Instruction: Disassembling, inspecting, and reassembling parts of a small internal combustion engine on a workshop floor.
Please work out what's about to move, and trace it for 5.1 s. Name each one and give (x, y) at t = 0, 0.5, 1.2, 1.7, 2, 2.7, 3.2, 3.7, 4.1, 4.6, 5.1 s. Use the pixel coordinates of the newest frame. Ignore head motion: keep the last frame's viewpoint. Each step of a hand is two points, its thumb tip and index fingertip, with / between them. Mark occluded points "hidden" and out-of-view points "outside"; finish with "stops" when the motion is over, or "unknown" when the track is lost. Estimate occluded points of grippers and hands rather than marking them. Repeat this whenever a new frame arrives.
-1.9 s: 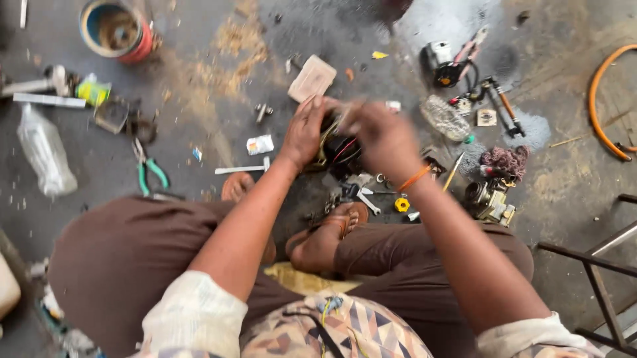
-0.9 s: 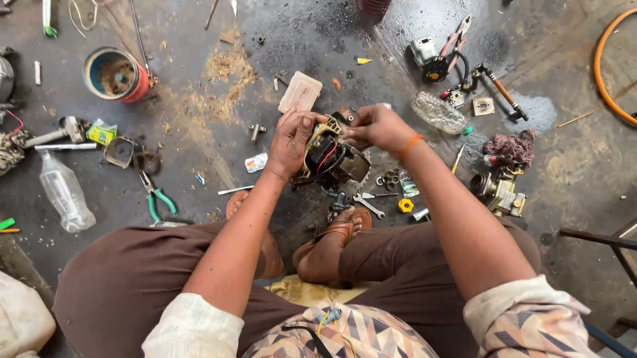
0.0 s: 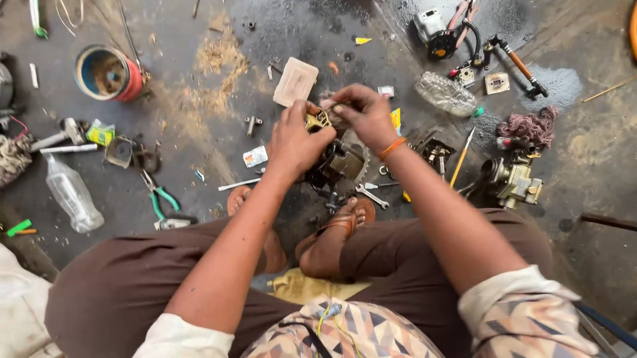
small engine block with flywheel: (329, 156) (332, 150) (331, 151) (331, 151) (329, 153) (329, 148) (335, 148) (344, 149) stops
small dirty cleaning rag: (333, 112) (340, 101) (347, 119) (323, 99) (320, 94) (350, 137) (359, 143) (345, 174) (351, 177) (360, 181) (357, 195)
left hand: (327, 135)/(309, 114) (331, 129)/(312, 107) (328, 131)/(308, 108) (328, 129)/(309, 104) (328, 129)/(308, 102) (331, 129)/(306, 104) (329, 116)/(304, 104) (353, 139)/(345, 115) (356, 140)/(352, 120) stops
right hand: (331, 125)/(330, 119) (341, 111)/(337, 99) (354, 128)/(351, 122) (325, 110)/(319, 98) (323, 99)/(327, 98) (362, 145)/(355, 138) (367, 144)/(353, 141) (349, 176)/(349, 167) (348, 176)/(340, 165) (366, 190)/(363, 183) (364, 196)/(364, 186)

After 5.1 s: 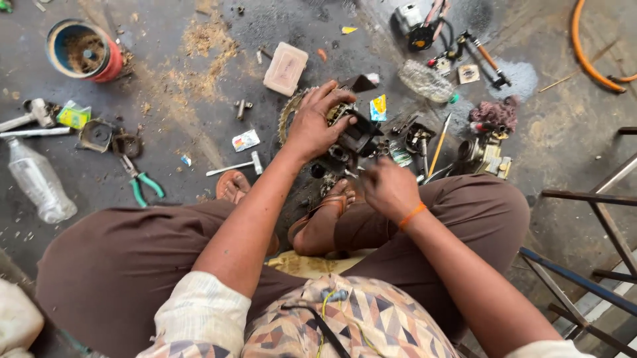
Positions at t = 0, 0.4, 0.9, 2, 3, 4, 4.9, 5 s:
small engine block with flywheel: (345, 130) (343, 127) (333, 137) (339, 131) (336, 130) (337, 142) (326, 138) (336, 146)
small dirty cleaning rag: (355, 174) (338, 162) (362, 120) (355, 116) (328, 103) (341, 104) hidden hidden
left hand: (353, 121)/(349, 98) (351, 120)/(349, 97) (342, 132)/(354, 102) (349, 146)/(356, 90) (353, 149)/(322, 77) (344, 145)/(324, 114) (344, 139)/(328, 112) (347, 141)/(329, 111)
right hand: (363, 175)/(362, 165) (341, 180)/(335, 168) (379, 130)/(371, 114) (368, 135)/(355, 122) (343, 113)/(337, 100) (339, 124)/(332, 115) (338, 122)/(337, 124) (341, 118)/(338, 120)

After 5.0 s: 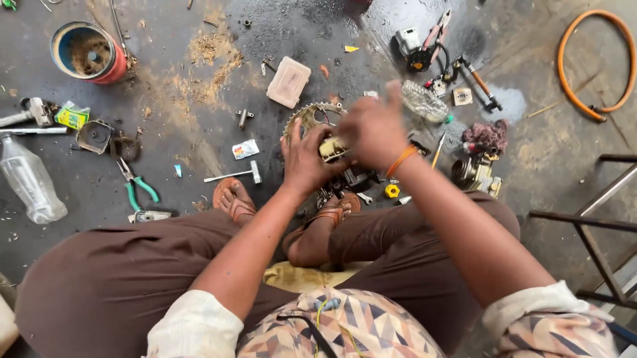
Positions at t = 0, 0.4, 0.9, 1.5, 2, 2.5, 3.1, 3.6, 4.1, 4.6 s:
small engine block with flywheel: (338, 162) (337, 154) (341, 151) (328, 138) (343, 134) (359, 129) (345, 143) (342, 147) stops
small dirty cleaning rag: hidden hidden (356, 129) (356, 127) (335, 133) (337, 139) (340, 146) (347, 158) hidden hidden
left hand: (350, 158)/(333, 127) (347, 161)/(331, 129) (351, 158)/(330, 126) (326, 138)/(305, 116) (359, 146)/(341, 93) (344, 126)/(348, 98) (341, 131)/(347, 104) (337, 134)/(346, 106) stops
right hand: (345, 135)/(343, 137) (336, 150)/(336, 137) (370, 138)/(357, 138) (366, 147)/(364, 134) (341, 131)/(339, 135) (343, 136)/(345, 132) (344, 147)/(343, 149) (349, 164)/(344, 147) (358, 151)/(354, 147) (348, 162)/(343, 150)

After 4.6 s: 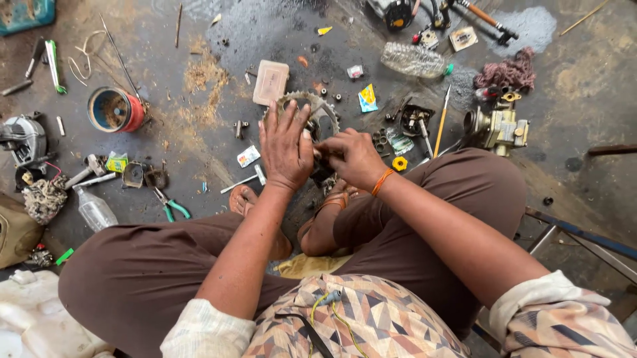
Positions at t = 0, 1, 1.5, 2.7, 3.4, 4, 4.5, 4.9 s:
left hand: (306, 135)/(308, 107) (309, 134)/(307, 103) (307, 130)/(306, 105) (308, 130)/(307, 104) (309, 130)/(306, 106) (308, 131)/(306, 104) (314, 149)/(293, 106) (322, 183)/(295, 119)
right hand: (328, 160)/(320, 149) (345, 149)/(347, 148) (318, 151)/(322, 146) (330, 161)/(328, 155) (332, 151)/(335, 146) (329, 164)/(327, 157) (342, 164)/(339, 162) (321, 152)/(309, 143)

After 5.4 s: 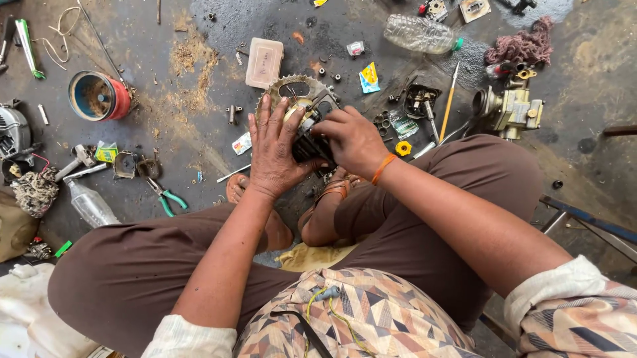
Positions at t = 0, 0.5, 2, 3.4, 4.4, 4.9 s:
small engine block with flywheel: (309, 134) (310, 134) (305, 133) (284, 135) (271, 132) (261, 134)
small dirty cleaning rag: hidden hidden hidden (339, 93) (312, 102) (266, 105)
left hand: (326, 166)/(301, 108) (325, 165)/(299, 104) (326, 166)/(299, 106) (289, 166)/(273, 118) (278, 160)/(255, 122) (275, 154)/(246, 101)
right hand: (332, 139)/(316, 130) (347, 143)/(344, 136) (330, 137)/(330, 134) (330, 115)/(327, 92) (324, 96)/(330, 95) (277, 125)/(269, 113)

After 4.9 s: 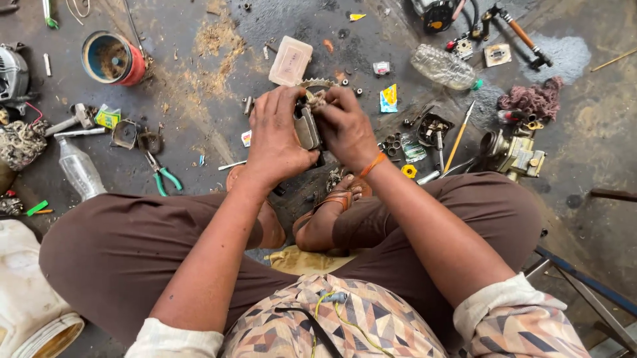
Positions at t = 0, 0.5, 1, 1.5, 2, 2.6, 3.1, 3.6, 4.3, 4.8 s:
small engine block with flywheel: (306, 127) (312, 127) (319, 124) (318, 126) (313, 125) (333, 135) (336, 143) (315, 154) stops
small dirty cleaning rag: (315, 99) (320, 104) (349, 98) (363, 114) (332, 107) (367, 184) (369, 190) (351, 170) (361, 130) (442, 110)
left hand: (314, 149)/(301, 91) (318, 151)/(307, 98) (320, 147)/(307, 97) (320, 147)/(307, 97) (321, 143)/(306, 96) (342, 153)/(319, 107) (356, 165)/(331, 100) (199, 136)/(281, 119) (247, 129)/(293, 106) (296, 122)/(305, 112)
right hand: (320, 121)/(316, 108) (323, 108)/(326, 98) (357, 101)/(357, 96) (364, 108)/(363, 104) (347, 137)/(333, 109) (370, 181)/(366, 172) (371, 185)/(369, 178) (365, 175)/(363, 162) (396, 122)/(391, 122) (407, 124)/(414, 107)

